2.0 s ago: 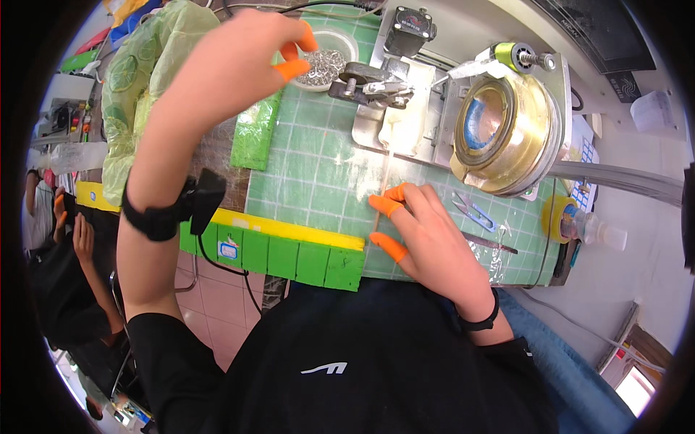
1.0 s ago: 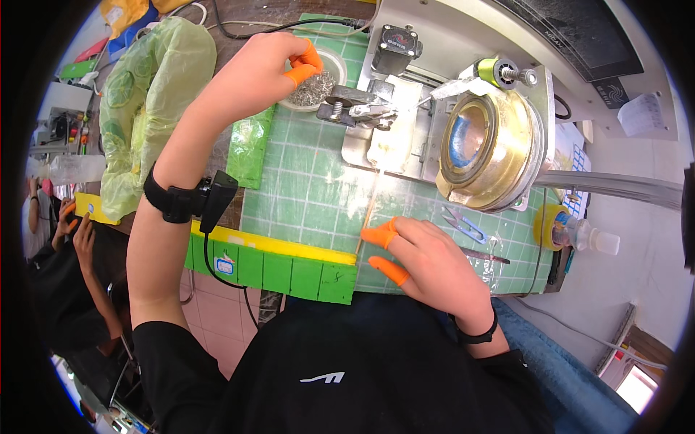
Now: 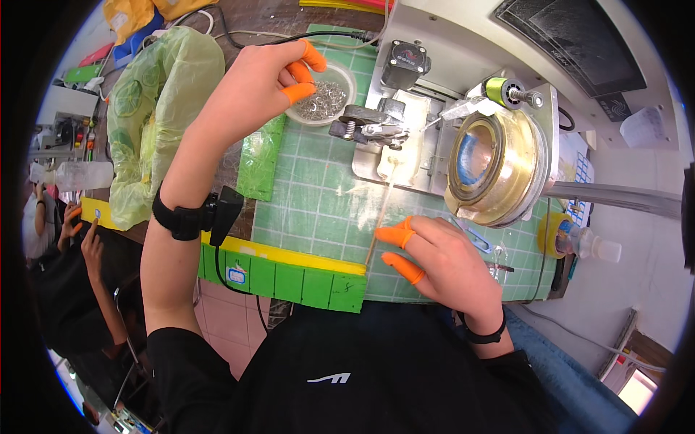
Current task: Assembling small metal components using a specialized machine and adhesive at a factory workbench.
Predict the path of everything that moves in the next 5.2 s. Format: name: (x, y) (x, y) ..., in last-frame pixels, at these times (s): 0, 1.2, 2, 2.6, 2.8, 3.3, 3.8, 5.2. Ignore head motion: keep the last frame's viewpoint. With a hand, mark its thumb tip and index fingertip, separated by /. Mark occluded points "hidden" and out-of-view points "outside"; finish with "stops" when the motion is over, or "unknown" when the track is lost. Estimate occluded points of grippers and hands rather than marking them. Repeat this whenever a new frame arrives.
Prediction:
small metal hook: hidden (315, 80) (322, 80) (352, 194) (369, 257) (378, 286) hidden (412, 133)
left hand: (308, 87)/(312, 73) (302, 85)/(311, 68) (304, 83)/(316, 72) (294, 161)/(303, 127) (354, 269)/(359, 209) (364, 304)/(337, 198) (285, 359)/(289, 310) (385, 124)/(394, 115)
right hand: (394, 262)/(394, 240) (396, 260)/(397, 236) (396, 260)/(395, 233) (397, 266)/(396, 240) (383, 271)/(387, 240) (387, 289)/(393, 277) (432, 325)/(444, 331) (432, 146)/(414, 120)

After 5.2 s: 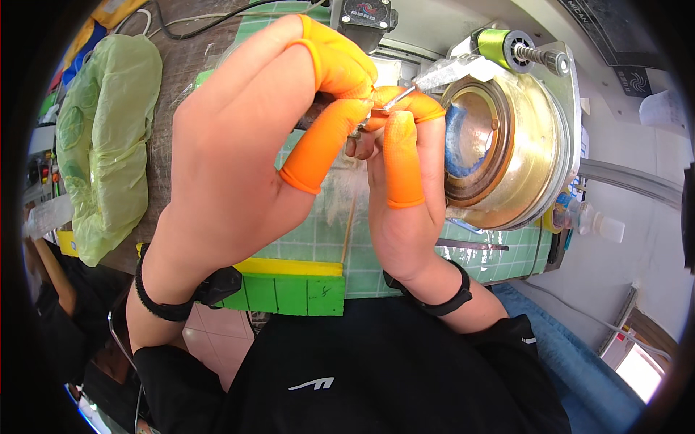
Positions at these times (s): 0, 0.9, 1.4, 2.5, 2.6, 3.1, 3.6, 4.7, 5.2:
left hand: (336, 103)/(346, 90) (350, 97)/(361, 66) (323, 136)/(330, 117) (310, 159)/(318, 127) (310, 163)/(319, 131) (243, 123)/(241, 81) (272, 170)/(293, 129) (523, 337)/(536, 316) (555, 365)/(577, 344)
right hand: (404, 125)/(379, 92) (364, 128)/(385, 109) (373, 122)/(386, 111) (388, 136)/(384, 104) (406, 133)/(387, 100) (444, 201)/(388, 203) (515, 315)/(476, 304) (658, 261)/(663, 246) (658, 290)/(662, 272)

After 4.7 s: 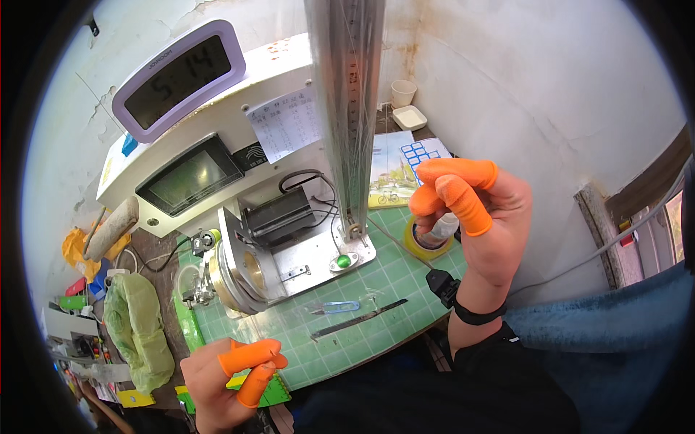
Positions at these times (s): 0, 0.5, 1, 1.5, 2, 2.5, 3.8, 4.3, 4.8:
left hand: (272, 361)/(271, 346) (268, 370)/(257, 350) (340, 348)/(332, 316) (301, 344)/(284, 304) (289, 349)/(290, 343) (219, 396)/(213, 388) (178, 314)/(174, 302) (191, 313)/(187, 302) (202, 318)/(198, 308)
right hand: (439, 183)/(426, 166) (447, 213)/(426, 194) (434, 272)/(398, 235) (422, 259)/(384, 221) (569, 214)/(544, 141) (319, 360)/(316, 345) (295, 253)/(291, 246) (309, 252)/(304, 246) (313, 249)/(313, 242)

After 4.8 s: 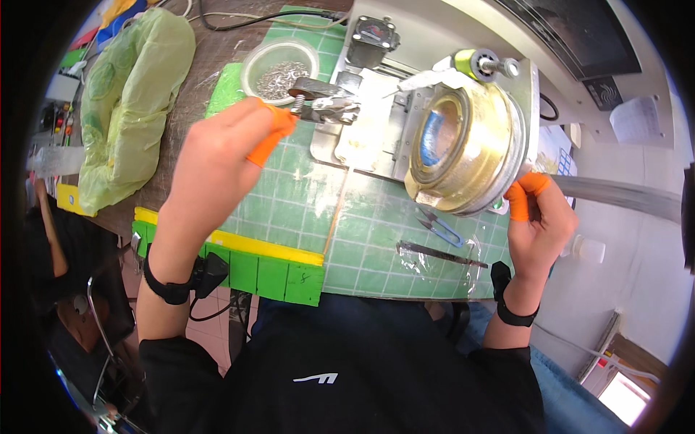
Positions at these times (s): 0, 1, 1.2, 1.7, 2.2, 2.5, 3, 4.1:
left hand: (274, 130)/(282, 111) (269, 113)/(272, 101) (268, 96)/(276, 81) (231, 94)/(249, 61) (247, 93)/(271, 56) (206, 109)/(228, 67) (403, 57)/(387, 40) (316, 203)/(317, 187)
right hand: (509, 176)/(517, 172) (521, 188)/(528, 183) (534, 187)/(540, 183) (554, 207)/(560, 201) (549, 220)/(553, 209) (563, 372)/(561, 316) (375, 120)/(375, 103) (379, 131)/(370, 113)

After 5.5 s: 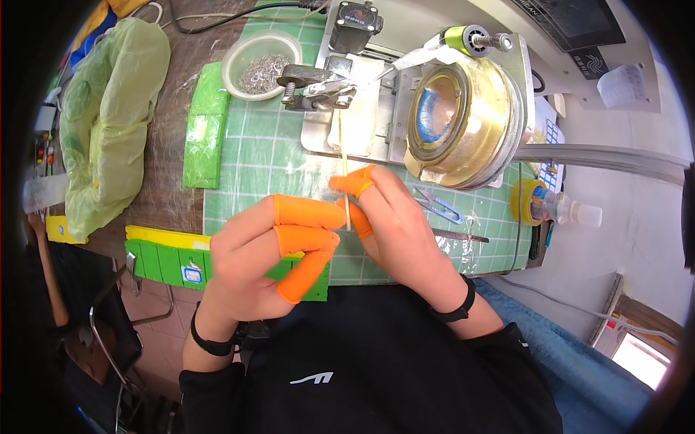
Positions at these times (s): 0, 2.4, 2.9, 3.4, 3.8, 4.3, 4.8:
left hand: (322, 247)/(329, 237) (297, 45)/(296, 39) (289, 55)/(297, 39) (299, 61)/(299, 49) (297, 71)/(303, 61) (260, 79)/(268, 64) (256, 70)/(267, 52)
right hand: (355, 212)/(343, 184) (518, 206)/(512, 189) (511, 206)/(507, 194) (508, 202)/(505, 190) (504, 214)/(500, 202) (500, 213)/(494, 205) (496, 209)/(495, 203)

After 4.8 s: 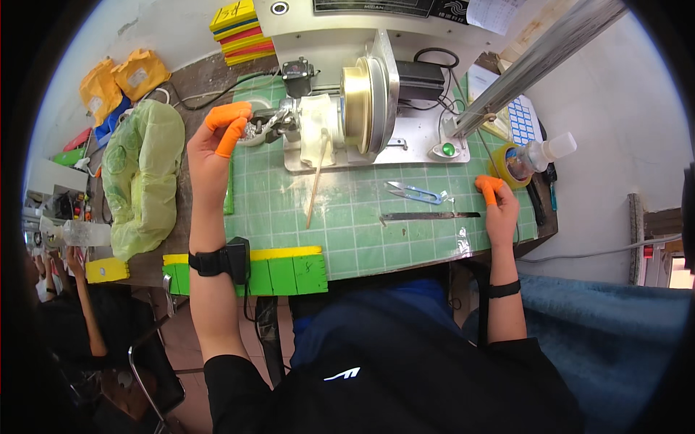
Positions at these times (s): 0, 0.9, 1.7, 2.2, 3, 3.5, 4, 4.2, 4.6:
blue thread snips: (415, 193) (416, 195) (459, 194) (457, 195) (458, 194) (458, 193) (458, 194) (457, 193) (470, 188)
left hand: (240, 125)/(245, 112) (246, 125)/(247, 111) (247, 124)/(250, 111) (246, 125)/(251, 109) (247, 125)/(251, 112) (248, 126)/(249, 111) (248, 126)/(250, 113) (248, 125)/(249, 112) (271, 124)/(268, 113)
right hand: (484, 189)/(480, 184) (434, 208)/(430, 192) (461, 202)/(460, 191) (461, 200)/(460, 190) (461, 199)/(461, 190) (462, 198)/(461, 190) (462, 199)/(462, 190) (462, 199)/(462, 190) (467, 194)/(471, 187)

